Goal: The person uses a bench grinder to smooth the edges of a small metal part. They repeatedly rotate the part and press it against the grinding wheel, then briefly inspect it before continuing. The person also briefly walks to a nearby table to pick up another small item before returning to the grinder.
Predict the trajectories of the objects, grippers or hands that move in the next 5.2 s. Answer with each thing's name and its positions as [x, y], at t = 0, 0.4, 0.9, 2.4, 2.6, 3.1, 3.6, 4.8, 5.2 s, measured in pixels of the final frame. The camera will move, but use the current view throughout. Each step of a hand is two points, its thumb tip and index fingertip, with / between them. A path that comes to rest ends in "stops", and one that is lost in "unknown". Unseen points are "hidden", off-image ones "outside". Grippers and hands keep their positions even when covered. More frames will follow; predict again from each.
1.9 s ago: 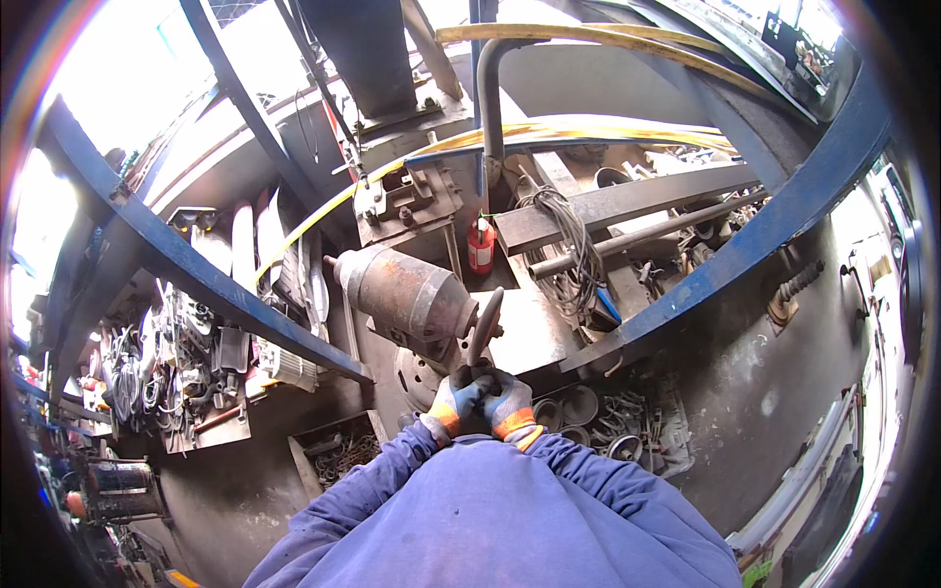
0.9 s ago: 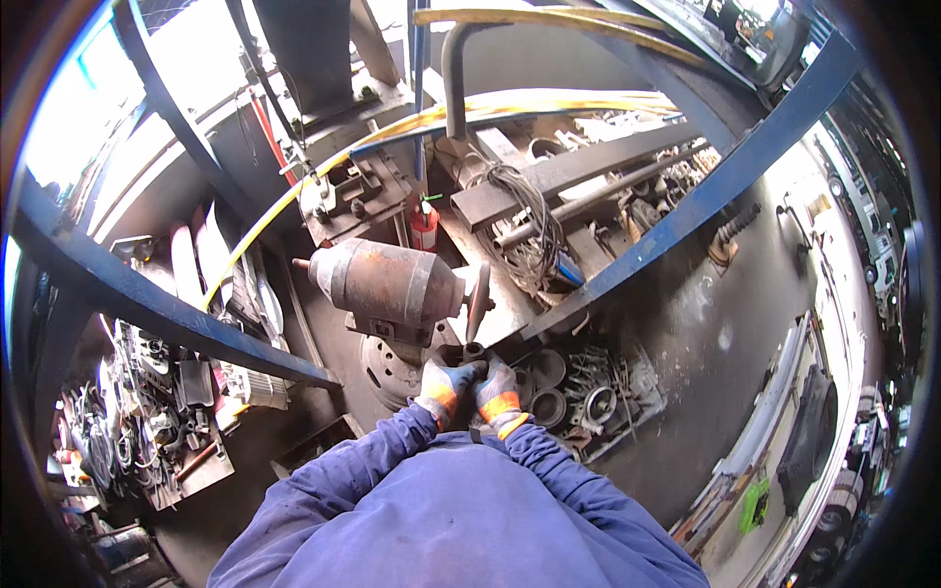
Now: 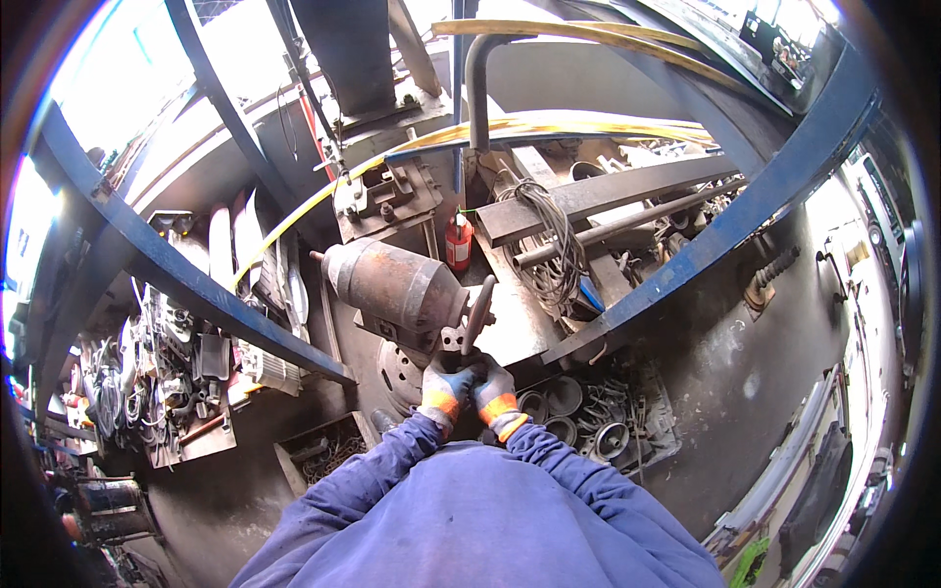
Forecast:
left hand: [483, 366]/[474, 352] [474, 374]/[479, 363] [468, 379]/[474, 358] [470, 363]/[479, 358] [475, 361]/[484, 355] [469, 367]/[478, 361] [452, 373]/[461, 366] [472, 373]/[462, 359] [479, 383]/[474, 364]

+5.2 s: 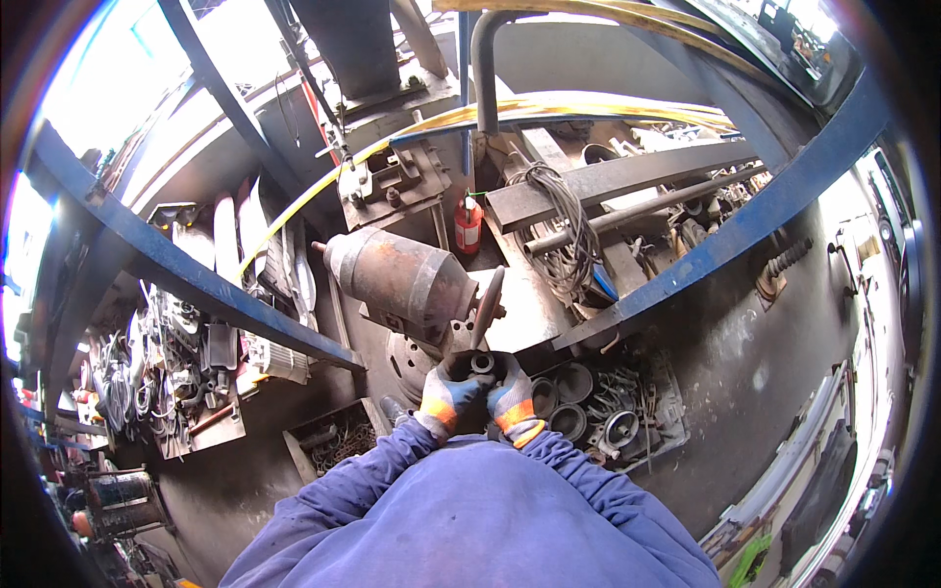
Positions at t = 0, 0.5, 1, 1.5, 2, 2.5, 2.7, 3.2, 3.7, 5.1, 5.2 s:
small dark metal part with a tubular end: [479, 369] [479, 370] [479, 359] [475, 361] [469, 380] [479, 363] [475, 363] [464, 394] [480, 373] [479, 359] [479, 357]
left hand: [489, 377]/[483, 356] [482, 379]/[485, 356] [491, 364]/[488, 354] [483, 370]/[477, 354] [476, 392]/[470, 364] [488, 362]/[488, 354] [483, 362]/[482, 355] [461, 385]/[478, 384] [472, 380]/[488, 377] [485, 359]/[484, 353] [487, 358]/[485, 352]
right hand: [490, 378]/[492, 352] [485, 380]/[485, 356] [484, 366]/[483, 350] [477, 369]/[478, 352] [475, 389]/[476, 363] [482, 369]/[487, 355] [478, 368]/[481, 354] [474, 394]/[484, 372] [473, 383]/[486, 367] [481, 360]/[488, 353] [483, 358]/[489, 351]

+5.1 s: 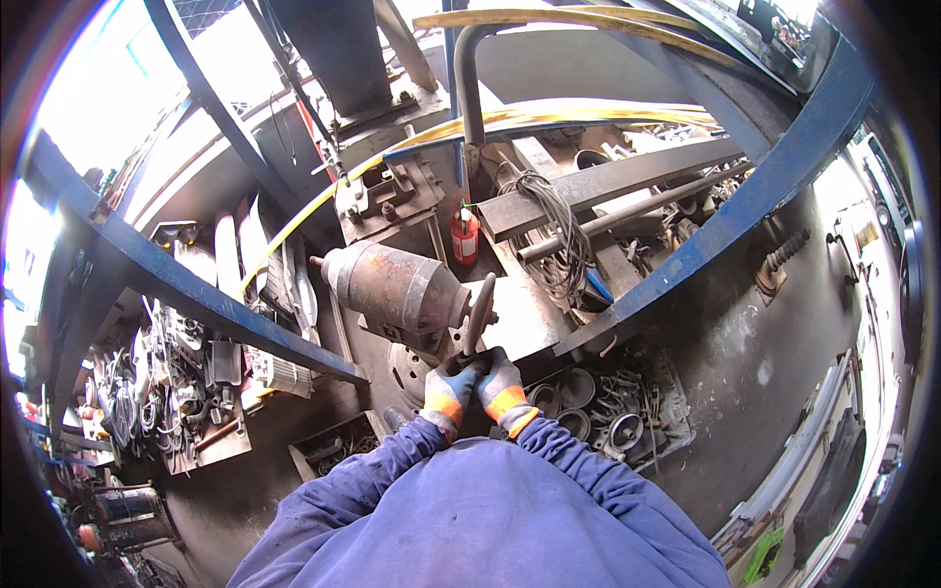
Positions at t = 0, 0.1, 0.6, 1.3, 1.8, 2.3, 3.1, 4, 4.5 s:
small dark metal part with a tubular end: [475, 365] [475, 363] [473, 366] [470, 366] [469, 374] [473, 370] [474, 378] [465, 374] [478, 393]
left hand: [480, 365]/[480, 358] [483, 363]/[481, 358] [483, 370]/[479, 359] [479, 369]/[474, 358] [478, 378]/[480, 364] [479, 367]/[479, 360] [476, 379]/[470, 359] [471, 374]/[468, 358] [475, 398]/[480, 374]
right hand: [478, 366]/[485, 359] [479, 365]/[485, 357] [485, 369]/[490, 359] [475, 370]/[482, 359] [486, 383]/[483, 366] [477, 368]/[467, 362] [478, 380]/[474, 366] [469, 374]/[467, 362] [477, 399]/[480, 372]

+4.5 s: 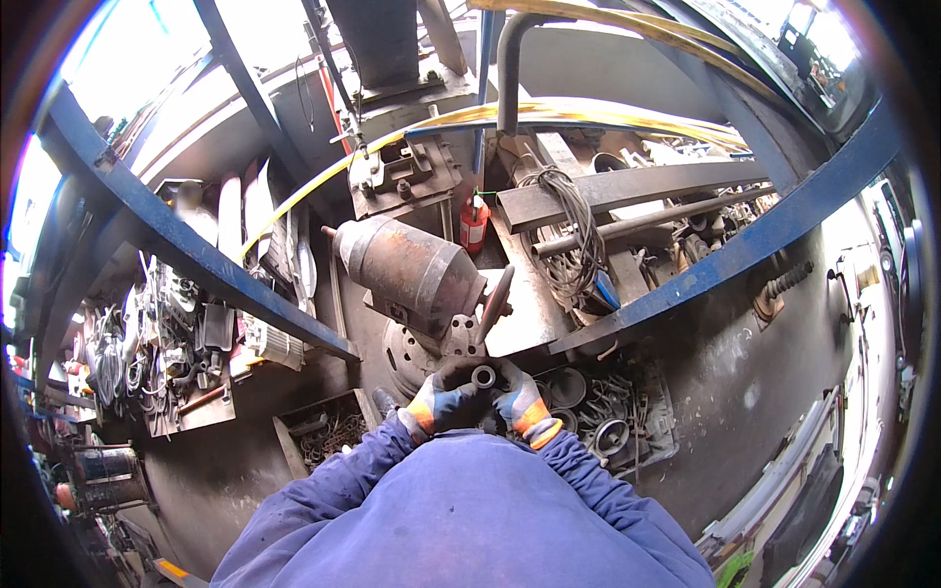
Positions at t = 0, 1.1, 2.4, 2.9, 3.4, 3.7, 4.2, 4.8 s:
small dark metal part with a tubular end: [481, 384] [477, 355] [471, 358] [484, 358] [492, 368] [486, 385] [480, 379] [475, 357]
left hand: [480, 390]/[485, 365] [481, 359]/[479, 348] [483, 364]/[482, 351] [493, 361]/[491, 353] [502, 375]/[502, 361] [498, 394]/[496, 369] [493, 390]/[489, 362] [483, 354]/[481, 354]
right hand: [478, 390]/[484, 363] [485, 361]/[487, 352] [483, 364]/[484, 353] [488, 363]/[490, 353] [500, 375]/[505, 360] [480, 388]/[496, 368] [484, 392]/[485, 369] [474, 366]/[467, 355]

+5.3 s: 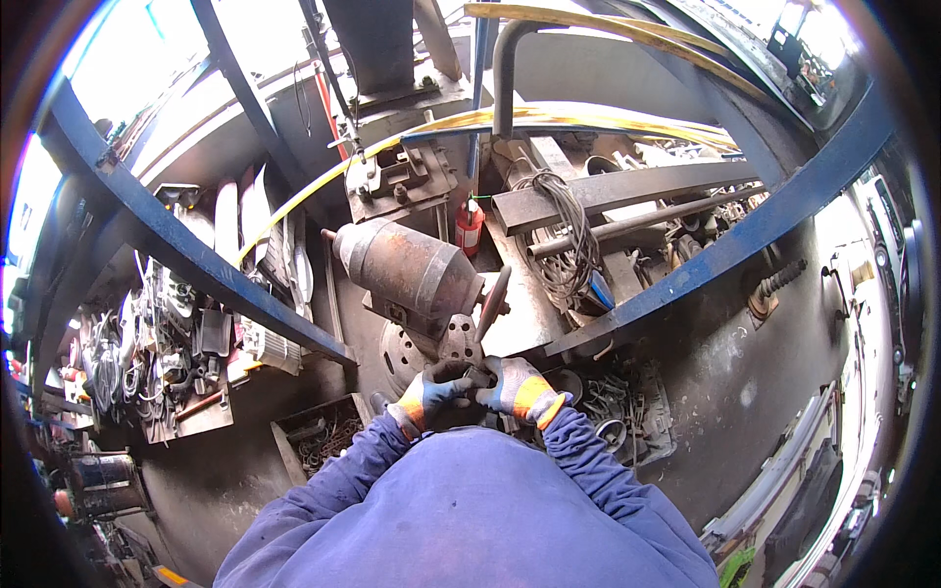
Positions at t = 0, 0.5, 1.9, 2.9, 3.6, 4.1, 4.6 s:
small dark metal part with a tubular end: [475, 379] [458, 379] [473, 357] [475, 355] [469, 358] [482, 357] [469, 357]
left hand: [471, 378]/[476, 367] [453, 374]/[463, 364] [468, 351]/[473, 347] [473, 351]/[481, 351] [470, 353]/[477, 351] [484, 354]/[488, 353] [469, 353]/[472, 348]
right hand: [481, 395]/[486, 371] [511, 395]/[506, 375] [473, 364]/[469, 353] [476, 360]/[475, 348] [471, 367]/[467, 354] [487, 355]/[484, 352] [472, 355]/[467, 352]

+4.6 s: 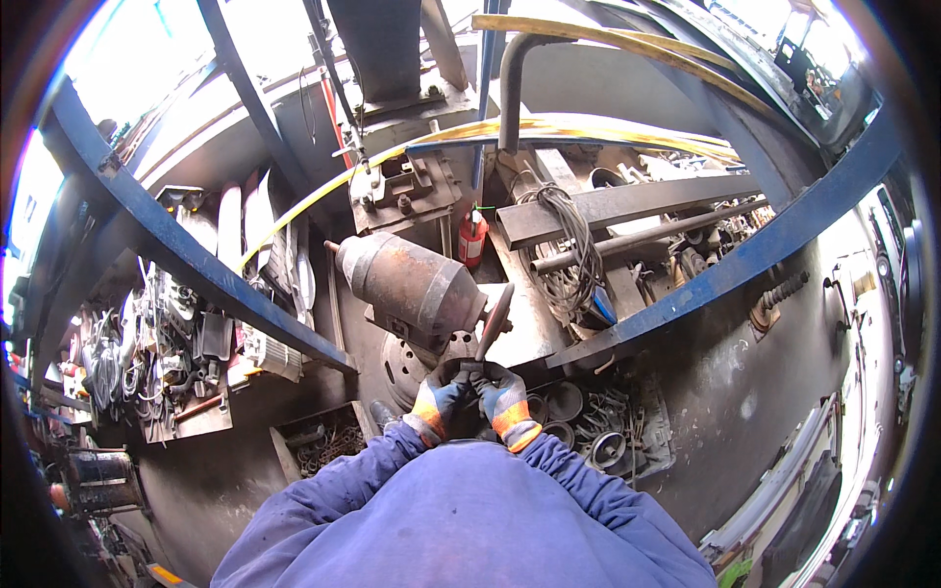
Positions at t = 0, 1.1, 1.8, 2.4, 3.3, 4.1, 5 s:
small dark metal part with a tubular end: [470, 372] [482, 373] [477, 408] [480, 393] [472, 391] [474, 374] [485, 376]
left hand: [470, 369]/[473, 363] [481, 369]/[491, 371] [474, 394]/[487, 401] [472, 387]/[497, 397] [467, 385]/[480, 384] [468, 373]/[478, 367] [485, 373]/[488, 373]
right hand: [473, 370]/[468, 367] [486, 372]/[483, 365] [482, 403]/[478, 397] [479, 400]/[475, 383] [515, 400]/[507, 402] [474, 374]/[468, 372] [487, 372]/[482, 370]

